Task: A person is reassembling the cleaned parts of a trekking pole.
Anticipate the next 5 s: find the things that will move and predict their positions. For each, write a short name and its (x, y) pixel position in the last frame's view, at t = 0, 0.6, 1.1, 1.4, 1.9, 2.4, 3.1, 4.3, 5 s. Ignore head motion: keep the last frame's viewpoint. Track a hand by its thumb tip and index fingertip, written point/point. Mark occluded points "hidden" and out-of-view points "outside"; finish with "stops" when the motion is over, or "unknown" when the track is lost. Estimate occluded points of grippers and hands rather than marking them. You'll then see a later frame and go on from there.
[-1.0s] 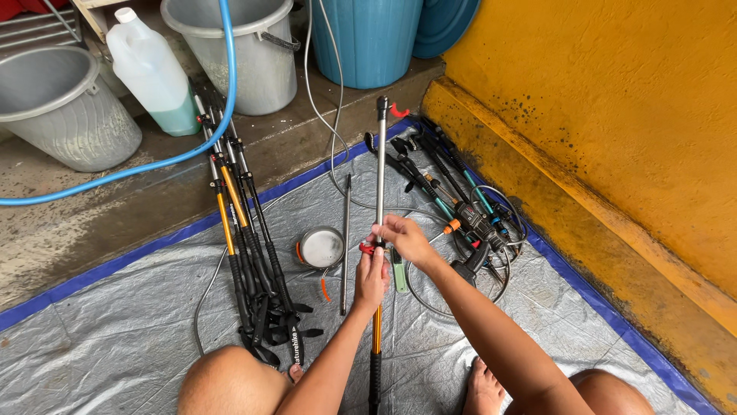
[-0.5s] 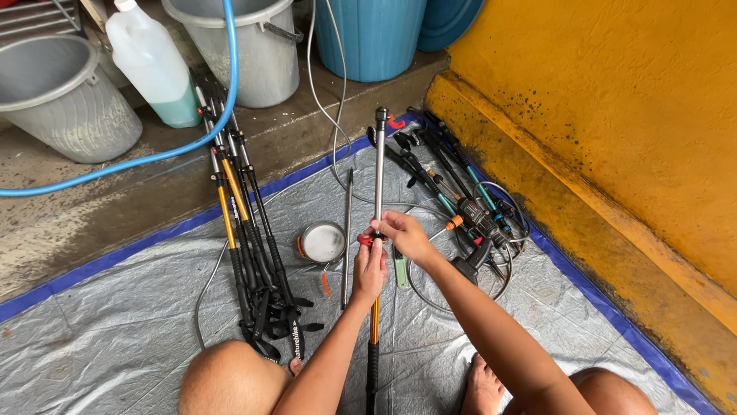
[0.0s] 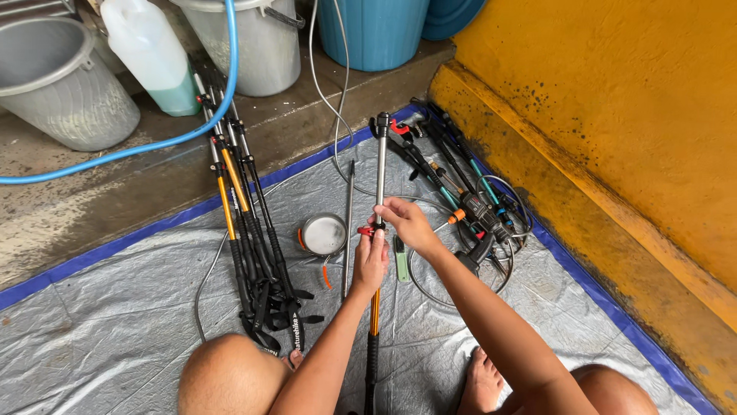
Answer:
orange, black and silver trekking pole with red clamps: (377, 256) (381, 262) (383, 264) (383, 264) (379, 269) (380, 271) (378, 275) stops
left hand: (379, 228)/(386, 237) (391, 237)/(394, 241) (391, 230)/(395, 242) (389, 229)/(394, 243) (389, 233)/(393, 238) (390, 237)/(394, 241) (386, 231)/(393, 238) (382, 223)/(382, 236) (374, 217)/(373, 195)
right hand: (373, 208)/(372, 208) (383, 191)/(397, 186) (386, 197)/(392, 193) (387, 201)/(382, 197) (382, 207)/(389, 203) (383, 206)/(382, 202) (380, 209)/(382, 204) (391, 224)/(387, 219) (394, 223)/(393, 221)

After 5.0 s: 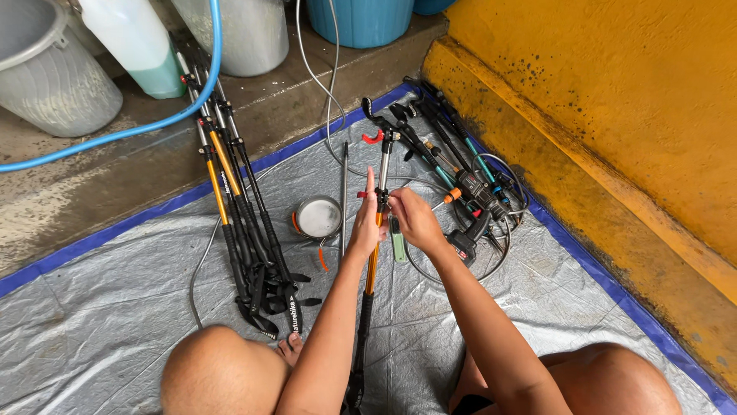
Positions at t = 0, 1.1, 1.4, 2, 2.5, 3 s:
left hand: (371, 193)/(368, 171) (377, 208)/(374, 194) stops
right hand: (391, 200)/(390, 198) (388, 206)/(388, 202) (384, 215)/(389, 197) (386, 208)/(389, 194) (391, 200)/(388, 203) (384, 213)/(387, 202)

